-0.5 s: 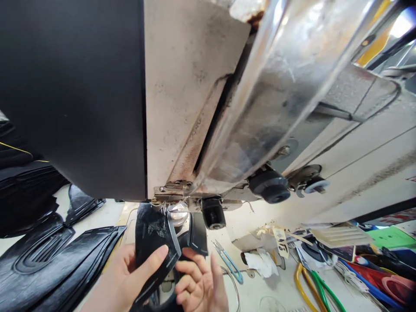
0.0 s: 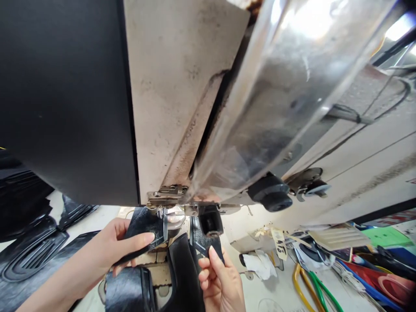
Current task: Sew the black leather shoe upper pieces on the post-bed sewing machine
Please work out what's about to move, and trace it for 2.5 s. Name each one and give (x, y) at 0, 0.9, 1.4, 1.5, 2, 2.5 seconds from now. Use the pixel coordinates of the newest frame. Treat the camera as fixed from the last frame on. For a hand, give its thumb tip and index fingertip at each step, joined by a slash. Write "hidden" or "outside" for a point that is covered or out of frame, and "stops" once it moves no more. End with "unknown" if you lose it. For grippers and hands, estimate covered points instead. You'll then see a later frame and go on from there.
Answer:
black leather shoe upper: (146, 227) (139, 218) (142, 211) (142, 211) (142, 211) hidden
black leather shoe upper: hidden (188, 286) (188, 286) outside outside (178, 297)
left hand: (157, 233)/(140, 247) (150, 203)/(148, 205) (129, 249)/(121, 239) (124, 308)/(115, 269) (132, 280)/(112, 270) (151, 223)/(148, 230)
right hand: (209, 247)/(212, 251) (211, 209)/(211, 212) (193, 219)/(197, 216) (185, 290)/(195, 267) (184, 306)/(194, 277) (217, 248)/(207, 249)

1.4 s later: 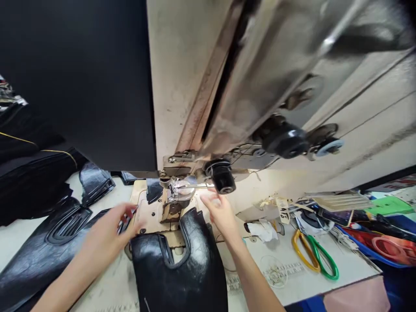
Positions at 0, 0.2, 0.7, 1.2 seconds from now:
black leather shoe upper: (182, 282) (179, 286) (175, 289) (194, 247)
left hand: (147, 220)/(138, 213) (148, 263)/(137, 237) (153, 242)/(135, 237) (165, 195)/(162, 202)
right hand: (202, 194)/(205, 192) (198, 249)/(206, 233) (198, 261)/(205, 241) (226, 214)/(217, 216)

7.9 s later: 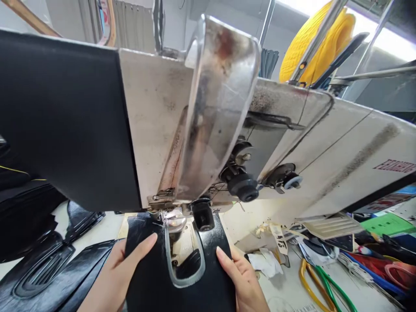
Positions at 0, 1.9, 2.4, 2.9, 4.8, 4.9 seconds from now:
black leather shoe upper: (179, 293) (162, 258) (167, 251) (158, 249) hidden (143, 220)
right hand: (219, 247)/(208, 239) (214, 245)/(203, 257) (203, 255)/(206, 271) (182, 262)/(177, 282) unknown

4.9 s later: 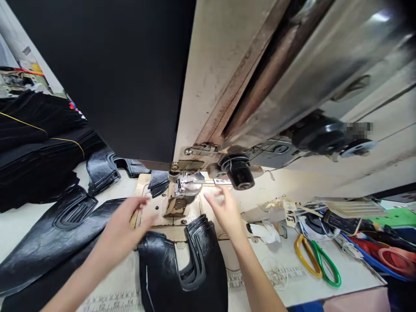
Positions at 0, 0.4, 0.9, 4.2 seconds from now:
black leather shoe upper: (183, 292) (181, 301) (189, 264) (172, 213)
left hand: (157, 209)/(150, 196) (157, 269)/(154, 237) (177, 214)/(170, 203) (188, 211)/(173, 239)
right hand: (204, 193)/(210, 188) (206, 270)/(219, 252) (230, 231)/(222, 218) (235, 212)/(215, 215)

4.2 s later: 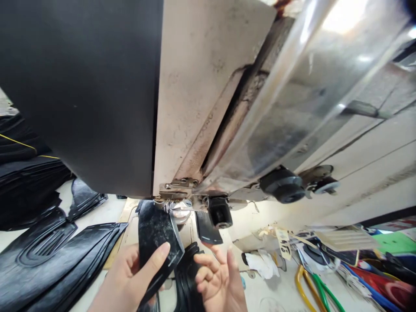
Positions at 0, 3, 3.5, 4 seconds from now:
black leather shoe upper: (158, 243) hidden hidden (143, 203)

